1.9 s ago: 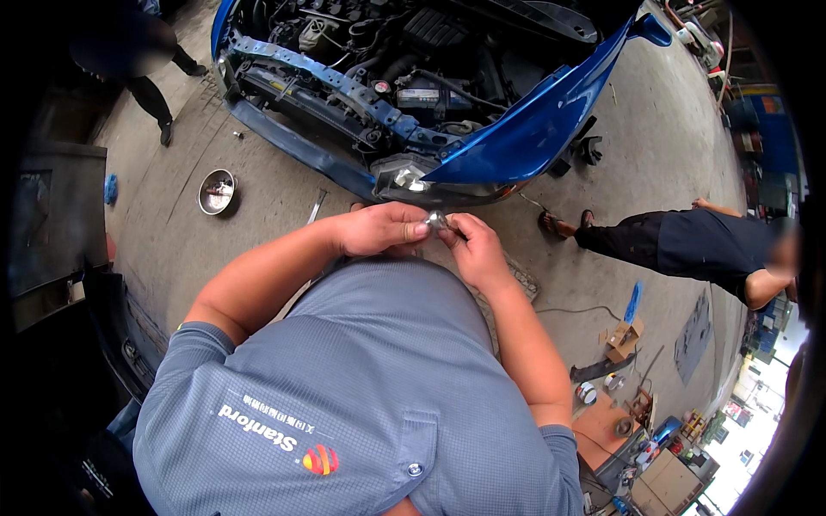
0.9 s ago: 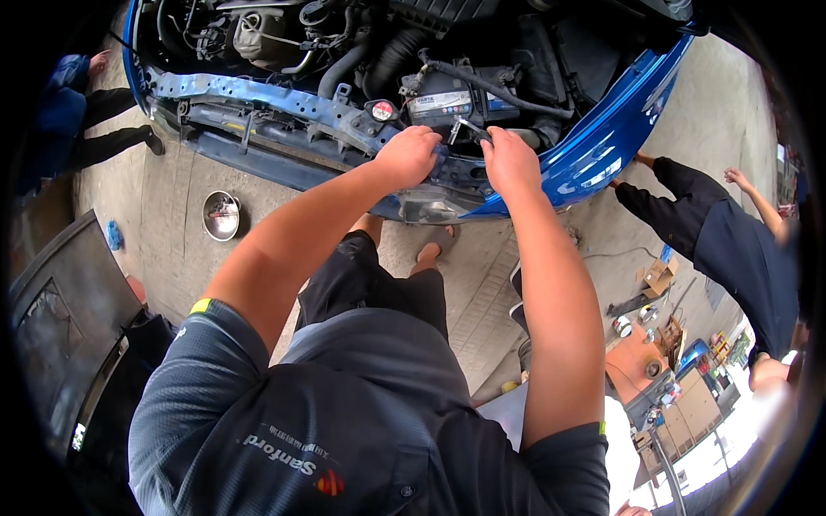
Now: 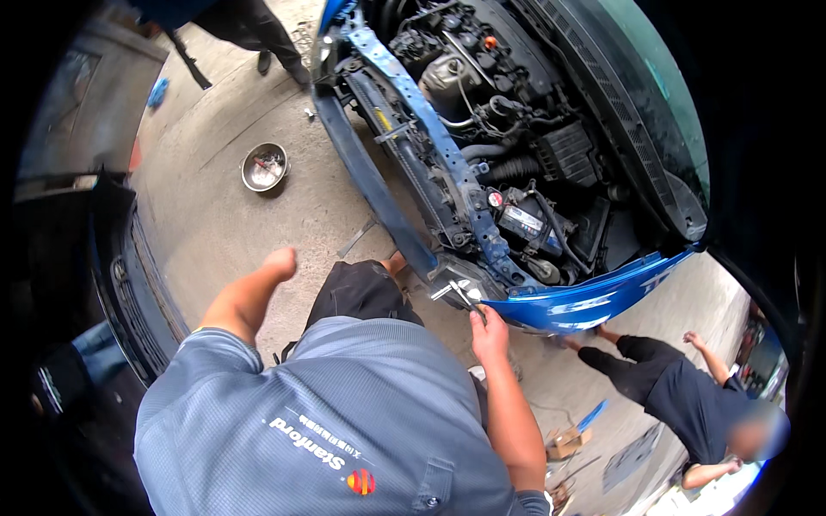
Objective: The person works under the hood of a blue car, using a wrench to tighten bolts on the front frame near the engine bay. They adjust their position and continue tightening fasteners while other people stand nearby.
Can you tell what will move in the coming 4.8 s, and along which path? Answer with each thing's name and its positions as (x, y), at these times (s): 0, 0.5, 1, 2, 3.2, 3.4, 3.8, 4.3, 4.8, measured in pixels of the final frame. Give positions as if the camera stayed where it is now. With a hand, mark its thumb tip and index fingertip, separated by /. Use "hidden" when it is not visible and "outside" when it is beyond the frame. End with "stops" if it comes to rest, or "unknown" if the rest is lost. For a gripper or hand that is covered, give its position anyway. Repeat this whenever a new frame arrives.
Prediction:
chrome ratchet wrench with socket: (467, 301) (477, 341) (381, 222) (410, 42) (399, 57) (402, 54) (405, 55) (398, 51) (398, 50)
left hand: (295, 264)/(295, 264) (285, 317)/(288, 313) (239, 222)/(243, 222) (291, 82)/(297, 84) (400, 44)/(395, 49) (398, 50)/(396, 54) (405, 57)/(402, 63) (394, 60)/(400, 63) (393, 57)/(398, 61)
right hand: (476, 314)/(482, 307) (480, 359)/(476, 347) (377, 243)/(378, 241) (410, 48)/(419, 48) (400, 68)/(406, 64) (397, 55)/(404, 57) (400, 51)/(407, 57) (394, 39)/(398, 46) (392, 37)/(395, 46)

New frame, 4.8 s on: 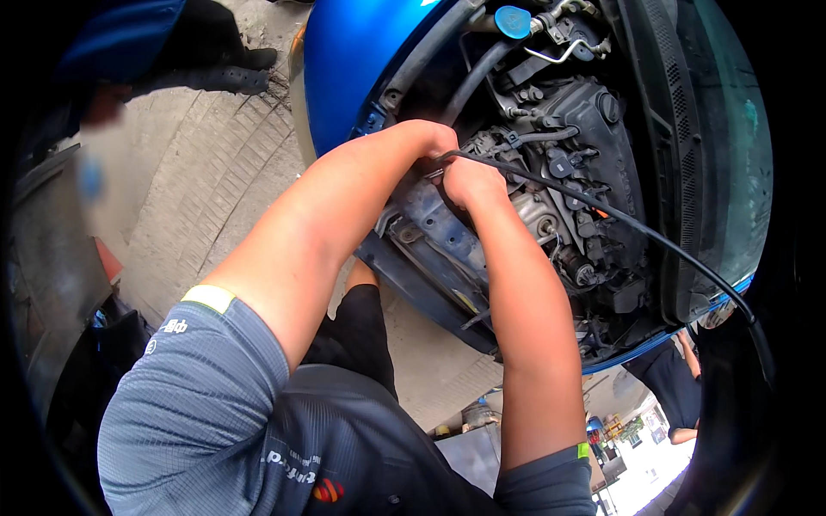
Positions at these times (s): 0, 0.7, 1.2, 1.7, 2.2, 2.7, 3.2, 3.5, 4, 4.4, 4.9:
chrome ratchet wrench with socket: (448, 174) (448, 167) (441, 174) (448, 170) (442, 189) (450, 175) (442, 165) (444, 166) (438, 164) (438, 167) (431, 167)
left hand: (439, 180)/(441, 173) (446, 169)/(443, 176) (444, 176)/(439, 174) (456, 166)/(448, 177) (447, 169)/(436, 176) (444, 160)/(435, 169) (449, 152)/(436, 160) (445, 165)/(431, 162) (414, 149)/(423, 143) (400, 191)/(374, 181) (411, 194)/(379, 174)
right hand: (446, 172)/(446, 174) (444, 170)/(449, 168) (438, 173)/(443, 173) (449, 175)/(457, 173) (456, 200)/(460, 200) (446, 187)/(457, 176) (444, 170)/(449, 156) (440, 170)/(443, 157) (448, 165)/(446, 164) (442, 176)/(445, 168) (440, 167)/(440, 159)

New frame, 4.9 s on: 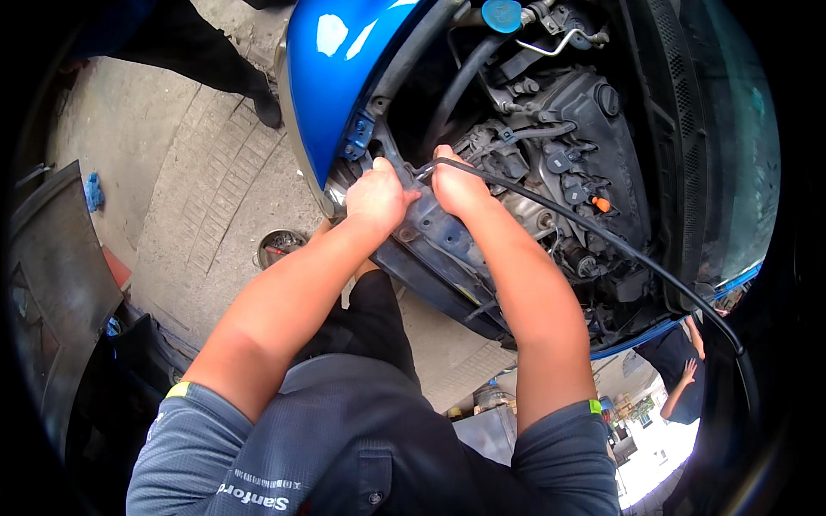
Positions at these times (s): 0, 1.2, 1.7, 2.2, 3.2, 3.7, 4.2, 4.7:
right hand: (442, 168)/(443, 160) (442, 167)/(439, 160) (434, 173)/(434, 174) (439, 169)/(436, 158) (441, 171)/(442, 170) (440, 179)/(443, 184) (440, 177)/(438, 171) (444, 176)/(447, 179)

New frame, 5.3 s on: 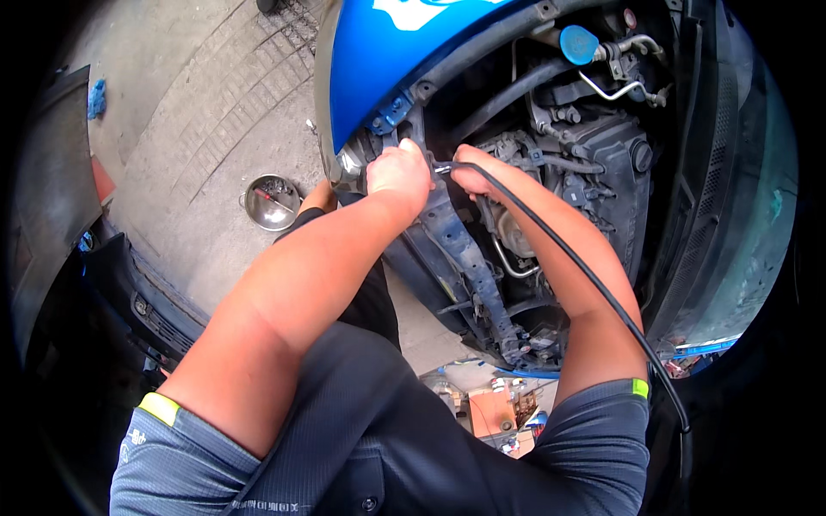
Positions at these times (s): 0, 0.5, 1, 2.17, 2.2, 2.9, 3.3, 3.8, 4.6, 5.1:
chrome ratchet wrench with socket: (453, 169) (451, 169) (456, 169) (477, 182) (477, 181) (460, 170) (449, 173) (453, 178) (451, 174) (446, 175)
left hand: (428, 182)/(404, 160) (431, 181)/(405, 161) (431, 181)/(406, 162) (402, 194)/(390, 180) (395, 197)/(384, 185) (547, 74)/(563, 65) (568, 31)/(575, 26) (569, 22)/(581, 28) (554, 9)/(587, 28) (555, 25)/(575, 27)
right hand: (459, 177)/(461, 181) (458, 170)/(457, 166) (462, 167)/(462, 160) (455, 163)/(464, 171) (455, 160)/(466, 171) (452, 171)/(450, 163) (450, 182)/(450, 157) (449, 184)/(453, 167) (452, 177)/(452, 164) (441, 177)/(444, 186)

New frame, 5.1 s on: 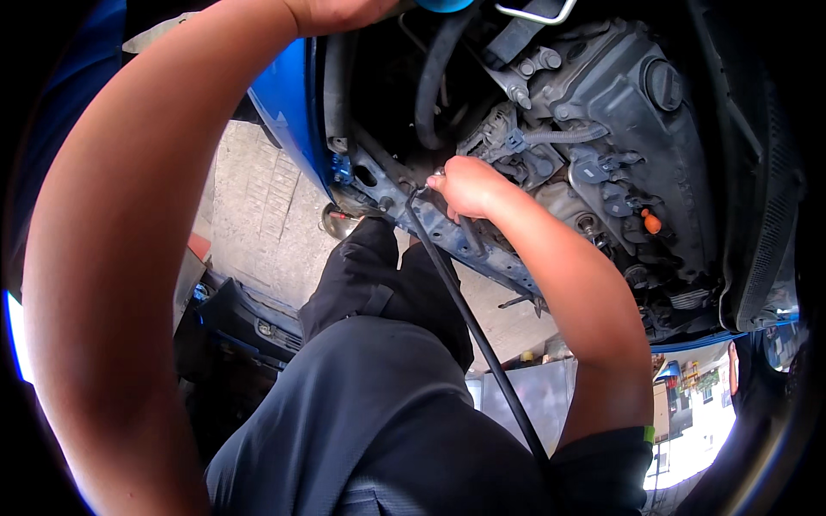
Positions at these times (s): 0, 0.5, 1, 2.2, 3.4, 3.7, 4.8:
chrome ratchet wrench with socket: (443, 184) (444, 180) (435, 175) (447, 186) (439, 207) (435, 206) (439, 218)
right hand: (434, 191)/(447, 194) (439, 188)/(454, 187) (435, 181)/(441, 173) (430, 180)/(439, 181) (429, 198)/(425, 187) stops

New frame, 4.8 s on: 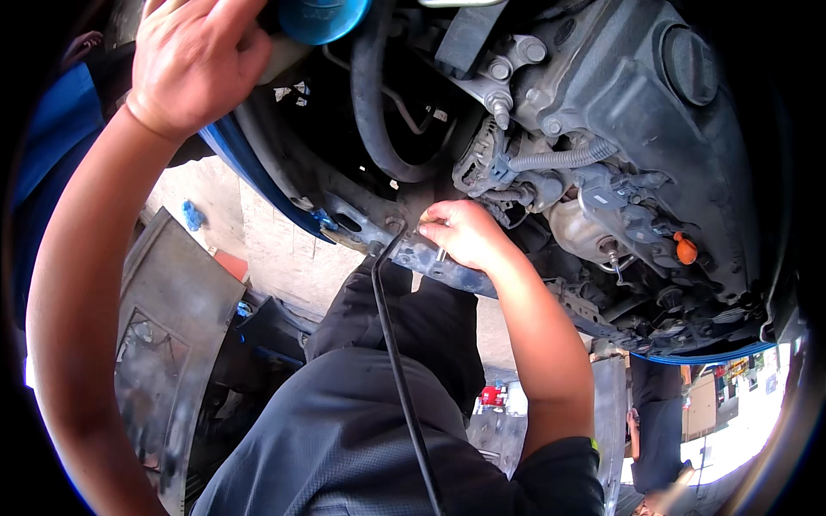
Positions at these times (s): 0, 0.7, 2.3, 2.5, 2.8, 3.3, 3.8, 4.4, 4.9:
chrome ratchet wrench with socket: (443, 250) hidden (461, 237) (462, 230) (456, 196) (442, 206) (446, 207) (438, 217) (441, 214)
right hand: (422, 232)/(423, 224) (417, 234)/(417, 226) (438, 220)/(439, 208) (442, 207)/(443, 201) (444, 202)/(446, 190) (438, 208)/(437, 193) (436, 217)/(442, 203) (436, 226)/(436, 212) (435, 224)/(438, 208)

